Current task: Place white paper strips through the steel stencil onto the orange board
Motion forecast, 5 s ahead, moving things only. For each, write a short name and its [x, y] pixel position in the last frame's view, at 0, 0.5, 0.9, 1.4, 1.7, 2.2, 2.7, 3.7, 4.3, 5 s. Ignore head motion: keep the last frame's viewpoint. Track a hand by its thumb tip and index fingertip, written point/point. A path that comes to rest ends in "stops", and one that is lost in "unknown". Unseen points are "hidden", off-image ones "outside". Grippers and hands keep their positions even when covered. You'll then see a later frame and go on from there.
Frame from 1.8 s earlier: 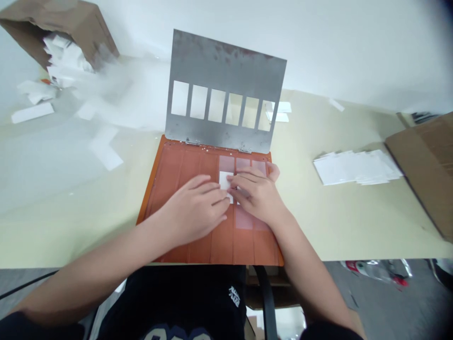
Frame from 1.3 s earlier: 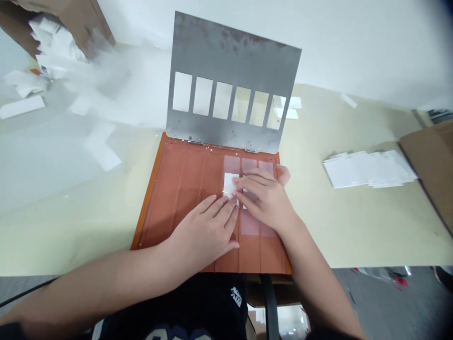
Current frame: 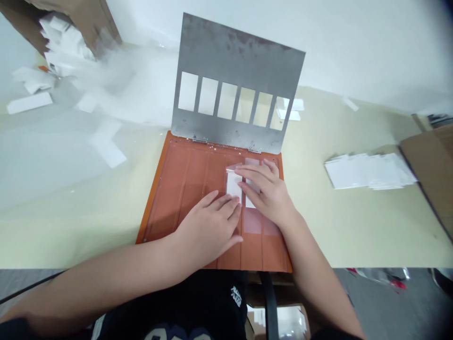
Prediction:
white paper strip with clear film: [234, 187] [234, 187] [234, 187] [234, 187] [234, 187] [234, 188] [234, 187] [234, 188] [236, 186] [338, 169]
left hand: [243, 233]/[239, 205] [243, 232]/[239, 207] [244, 232]/[240, 207] [244, 232]/[240, 206] [244, 231]/[241, 206] [243, 232]/[240, 205] [243, 232]/[240, 206] [241, 226]/[239, 209] [228, 203]/[235, 207] [231, 208]/[241, 204]
right hand: [245, 181]/[235, 174] [241, 189]/[232, 190] [241, 189]/[231, 192] [241, 190]/[232, 192] [241, 189]/[231, 191] [242, 190]/[233, 191] [242, 189]/[233, 191] [252, 190]/[241, 193] [239, 187]/[240, 178] [340, 168]/[345, 163]

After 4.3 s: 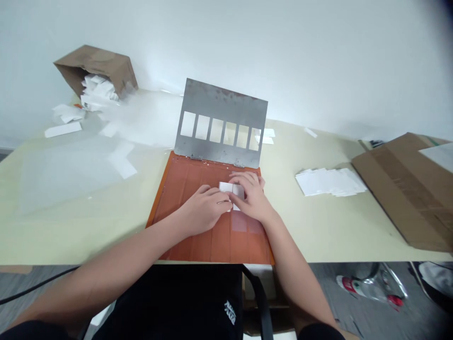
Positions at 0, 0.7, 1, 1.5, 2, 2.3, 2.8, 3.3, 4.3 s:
white paper strip with clear film: [226, 193] [306, 180] [306, 182] hidden hidden hidden hidden hidden hidden
left hand: [219, 206]/[225, 210] [222, 210]/[230, 207] [222, 208]/[228, 207] [229, 196]/[231, 196] [222, 191]/[229, 196] [223, 192]/[230, 197] [223, 192]/[229, 198] [224, 193]/[234, 198] [237, 219]/[238, 202]
right hand: [228, 193]/[228, 187] [307, 179]/[311, 175] [304, 178]/[309, 172] [252, 184]/[250, 182] [243, 203]/[245, 185] [241, 207]/[242, 183] [239, 208]/[240, 185] [239, 208]/[240, 185] [238, 214]/[239, 190]

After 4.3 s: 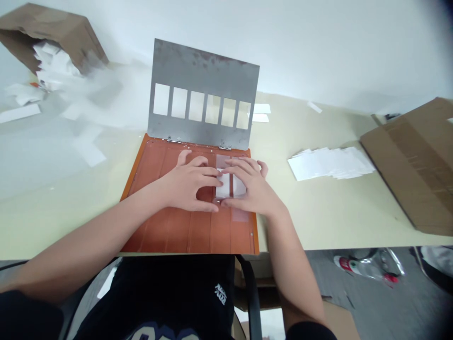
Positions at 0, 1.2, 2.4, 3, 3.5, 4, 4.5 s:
left hand: [217, 207]/[220, 189] [218, 192]/[221, 189] [226, 228]/[229, 201] [227, 226]/[229, 201] [226, 222]/[229, 198] stops
right hand: [220, 203]/[221, 176] [230, 182]/[228, 186] [228, 180]/[226, 182] [228, 179]/[227, 183] [227, 178]/[225, 179] [228, 177]/[222, 164] [226, 177]/[223, 181]

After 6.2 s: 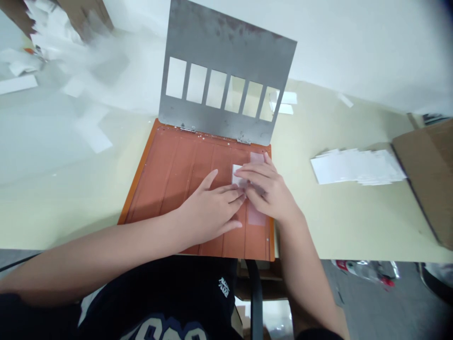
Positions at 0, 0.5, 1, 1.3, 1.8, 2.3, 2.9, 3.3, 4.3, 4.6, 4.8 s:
white paper strip with clear film: [239, 180] [240, 180] [239, 180] [238, 180] [276, 164] [325, 165] hidden hidden hidden hidden hidden
left hand: [242, 220]/[245, 199] [241, 221]/[245, 200] [240, 215]/[243, 202] [239, 215]/[239, 201] [243, 217]/[242, 206] [241, 214]/[238, 204] [243, 215]/[248, 203] [243, 216]/[248, 204] [244, 218]/[246, 205] [244, 219]/[246, 205] [245, 232]/[253, 214]
right hand: [251, 187]/[234, 184] [255, 182]/[242, 189] [253, 176]/[243, 173] [244, 175]/[243, 169] [284, 163]/[281, 149] [319, 162]/[328, 151] [263, 187]/[263, 175] [255, 200]/[259, 172] [263, 192]/[262, 181] [265, 189]/[257, 189] [266, 190]/[256, 190]

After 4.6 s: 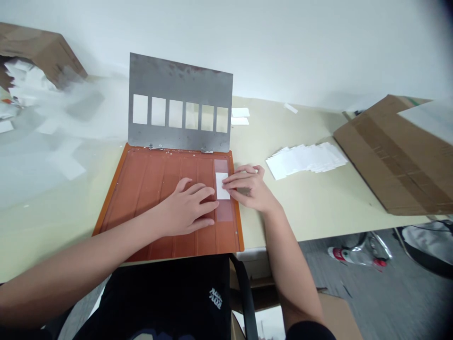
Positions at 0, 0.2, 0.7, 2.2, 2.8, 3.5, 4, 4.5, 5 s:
left hand: [212, 219]/[215, 207] [214, 230]/[221, 213] [216, 228]/[223, 204] [213, 237]/[222, 223] [214, 237]/[222, 223] [215, 237]/[222, 223] [218, 220]/[223, 203] [216, 211]/[225, 190] [216, 223]/[222, 201]
right hand: [229, 189]/[223, 191] [230, 190]/[223, 192] [228, 191]/[223, 192] [224, 199]/[224, 187] [224, 198]/[224, 187] [224, 197]/[224, 188] [227, 194]/[224, 188] [225, 196]/[224, 188] [226, 187]/[224, 189]

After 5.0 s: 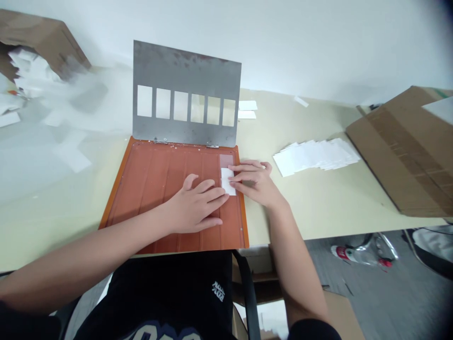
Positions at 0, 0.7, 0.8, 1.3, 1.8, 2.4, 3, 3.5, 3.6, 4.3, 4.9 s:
left hand: [221, 219]/[227, 197] [222, 221]/[227, 195] [223, 221]/[227, 195] [223, 221]/[228, 195] [224, 220]/[228, 195] [224, 219]/[227, 195] [224, 219]/[228, 195] [225, 220]/[228, 194] [225, 221]/[228, 194] [226, 224]/[228, 195] [230, 230]/[228, 193]
right hand: [232, 182]/[229, 184] [232, 183]/[233, 183] [233, 182]/[235, 182] [234, 180]/[234, 177] [234, 180]/[232, 176] [231, 174]/[230, 167] [233, 180]/[229, 184] [233, 180]/[229, 186] [233, 179]/[229, 186] [234, 179]/[230, 185] [235, 177]/[231, 182]

